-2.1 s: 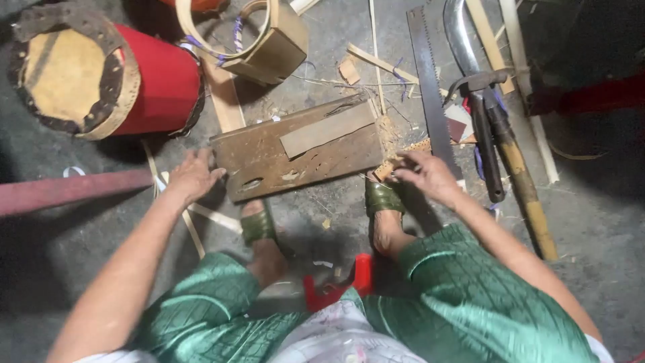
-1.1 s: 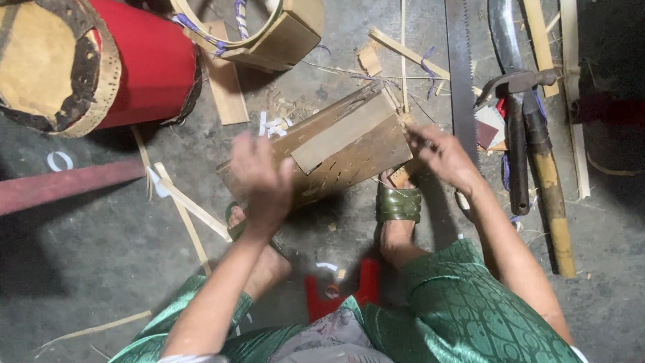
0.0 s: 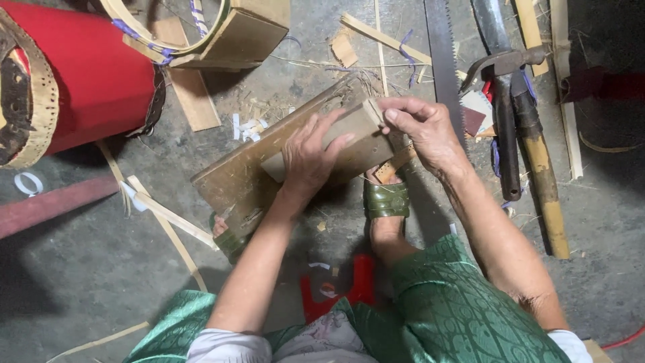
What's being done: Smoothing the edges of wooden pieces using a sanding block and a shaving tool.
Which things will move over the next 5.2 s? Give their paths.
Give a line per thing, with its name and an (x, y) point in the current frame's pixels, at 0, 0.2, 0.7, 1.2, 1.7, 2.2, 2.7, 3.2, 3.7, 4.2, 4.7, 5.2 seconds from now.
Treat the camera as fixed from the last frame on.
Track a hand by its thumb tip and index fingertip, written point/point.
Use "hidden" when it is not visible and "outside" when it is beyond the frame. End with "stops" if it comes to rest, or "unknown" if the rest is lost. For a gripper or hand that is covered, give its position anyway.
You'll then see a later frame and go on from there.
short grey-brown wooden slat: (321, 142) (317, 135) (320, 130) (322, 129) (322, 129) (319, 133) stops
hand saw: (445, 86) (445, 86) (449, 103) (449, 105) (454, 105) (417, 116) (381, 122) (371, 101) (367, 86) (364, 79) (371, 84) (374, 91)
left hand: (354, 138)/(343, 111) (349, 122)/(337, 101) (360, 118)/(341, 90) (372, 121)/(347, 89) (370, 119)/(346, 92) (350, 106)/(339, 99) (350, 104)/(339, 108) (351, 103)/(342, 109) (352, 101)/(344, 101) (351, 103)/(344, 101) stops
right hand: (386, 113)/(382, 100) (426, 124)/(430, 108) (444, 172)/(468, 150) (443, 189)/(473, 167) (456, 199)/(475, 175) (440, 219)/(444, 195) (428, 225)/(427, 197) (420, 207)/(418, 182) (411, 183)/(410, 161) (407, 174)/(404, 161) (414, 180)/(408, 166) (418, 188)/(414, 176)

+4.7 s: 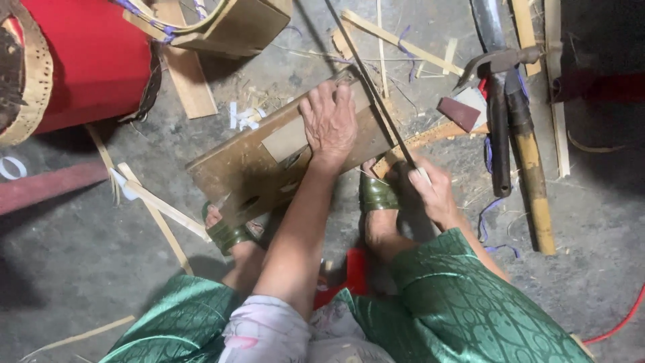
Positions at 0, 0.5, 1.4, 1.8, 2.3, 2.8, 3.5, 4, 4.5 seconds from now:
hand saw: (368, 77) (370, 84) (376, 98) (377, 98) (376, 92) (373, 83) (374, 68) (380, 99) (383, 110)
right hand: (409, 172)/(403, 158) (413, 180)/(408, 168) (419, 192)/(414, 171) (420, 189)/(416, 169) (417, 182)/(415, 163) (412, 172)/(409, 169) (410, 145)/(400, 125) (422, 193)/(417, 172) (427, 202)/(421, 179)

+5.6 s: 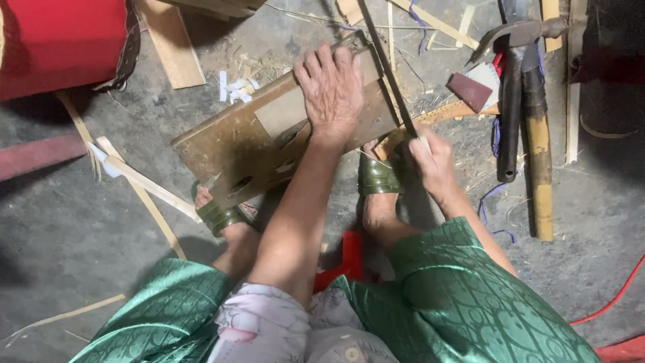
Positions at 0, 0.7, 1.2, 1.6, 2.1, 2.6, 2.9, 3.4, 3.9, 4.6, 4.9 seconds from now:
hand saw: (382, 55) (385, 64) (378, 48) (384, 62) (385, 63) (385, 64) (375, 45) (372, 42) (376, 43) (381, 45) (389, 59)
left hand: (358, 61)/(342, 60) (355, 60)/(341, 61) (355, 57)/(342, 61) (354, 55)/(345, 64) (353, 55)/(343, 59) (349, 54)/(344, 56) (346, 51)/(342, 54) (348, 51)/(344, 58) (348, 51)/(344, 56) (356, 57)/(350, 55) (355, 54)/(347, 55)
right hand: (414, 141)/(407, 139) (424, 160)/(413, 142) (421, 129)/(408, 115) (428, 151)/(420, 130) (428, 156)/(421, 136) (434, 161)/(427, 139) (416, 128)/(408, 111) (411, 122)/(405, 100) (418, 125)/(410, 111) (420, 133)/(413, 127) (429, 152)/(421, 131)

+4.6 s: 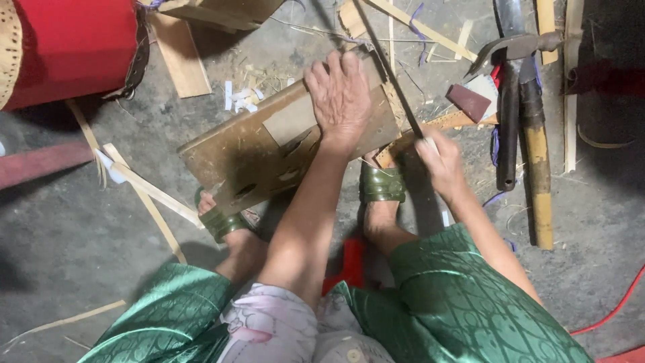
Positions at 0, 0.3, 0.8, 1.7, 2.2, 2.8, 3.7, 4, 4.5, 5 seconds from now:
short grey-brown wooden slat: (321, 103) (321, 103) (320, 103) (319, 102) (318, 103) (318, 103) (320, 100) (318, 100) (223, 156) (227, 175)
hand saw: (383, 58) (390, 71) (393, 79) (392, 80) (385, 71) (383, 68) (469, 60) (467, 63) (457, 44) (457, 44)
left hand: (359, 70)/(353, 68) (358, 67)/(350, 68) (359, 66)/(351, 70) (356, 62)/(347, 67) (357, 62)/(347, 64) (350, 58)/(344, 64) (355, 59)/(344, 60) (370, 90)/(347, 53) (255, 125)/(216, 106) (260, 150)/(220, 132)
right hand: (421, 143)/(414, 136) (430, 161)/(422, 141) (429, 169)/(420, 151) (431, 167)/(420, 149) (420, 149)/(412, 135) (421, 148)/(413, 129) (460, 129)/(492, 104) (456, 134)/(489, 112) (427, 93)/(435, 76) (388, 69)/(394, 66)

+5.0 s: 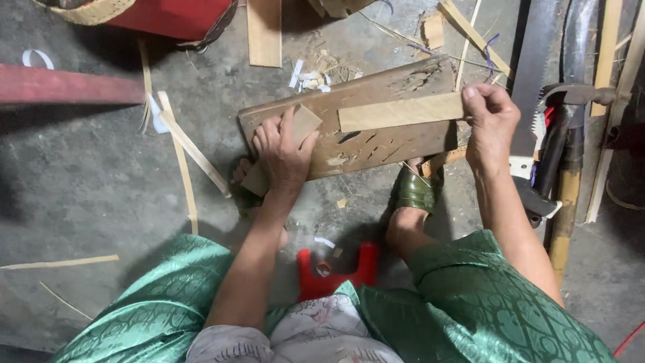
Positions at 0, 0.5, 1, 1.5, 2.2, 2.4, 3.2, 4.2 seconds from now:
long pale wooden slat: (402, 112) (401, 119) (394, 115) (398, 120) (405, 107) (405, 106) (407, 107) (425, 114)
hand saw: (530, 76) (530, 76) (530, 76) (530, 76) (530, 93) (527, 97) (582, 99) (623, 76)
folded white and maroon sandpaper: (538, 126) (538, 126) (538, 126) (538, 126) (538, 126) (538, 126) (538, 126) (540, 98)
left hand: (320, 133)/(291, 107) (323, 137)/(297, 111) (364, 149)/(351, 120) (367, 140)/(353, 125) (364, 122)/(364, 119) (366, 121)/(365, 118) (366, 121)/(364, 121) (384, 142)/(383, 128)
right hand: (466, 86)/(470, 85) (465, 86)/(465, 87) (443, 93)/(458, 71) (495, 129)/(506, 115) (515, 177)/(530, 167) (490, 189)/(524, 174) (578, 180)/(597, 154) (515, 112)/(508, 117)

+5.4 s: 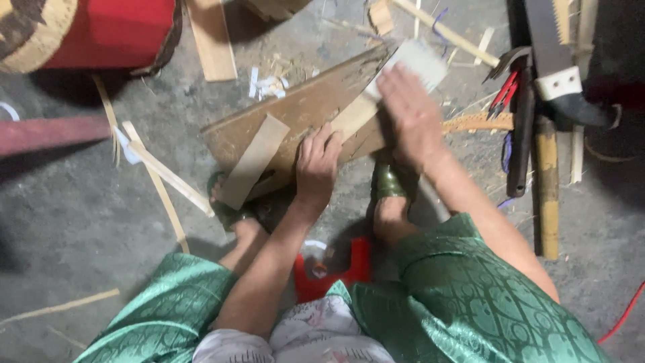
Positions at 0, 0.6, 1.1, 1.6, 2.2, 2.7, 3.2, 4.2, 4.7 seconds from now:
long pale wooden slat: (367, 103) (377, 94) (377, 96) (375, 96) (376, 95) (376, 94) (378, 94) (372, 101) (372, 101)
folded white and maroon sandpaper: (411, 69) (389, 88) (400, 79) (390, 88) (384, 92) (356, 113) (511, 57) (426, 72) (418, 63)
left hand: (340, 145)/(339, 132) (343, 146)/(318, 117) (344, 148)/(320, 115) (341, 146)/(319, 112) (343, 144)/(321, 110) (344, 146)/(319, 109) (350, 142)/(339, 116) (338, 141)/(336, 120) (343, 142)/(335, 122)
right hand: (385, 99)/(376, 80) (369, 119)/(360, 100) (383, 112)/(372, 89) (374, 119)/(362, 101) (368, 121)/(358, 105) (348, 144)/(335, 131) (502, 82)/(498, 59) (409, 96)/(399, 81) (399, 96)/(393, 77)

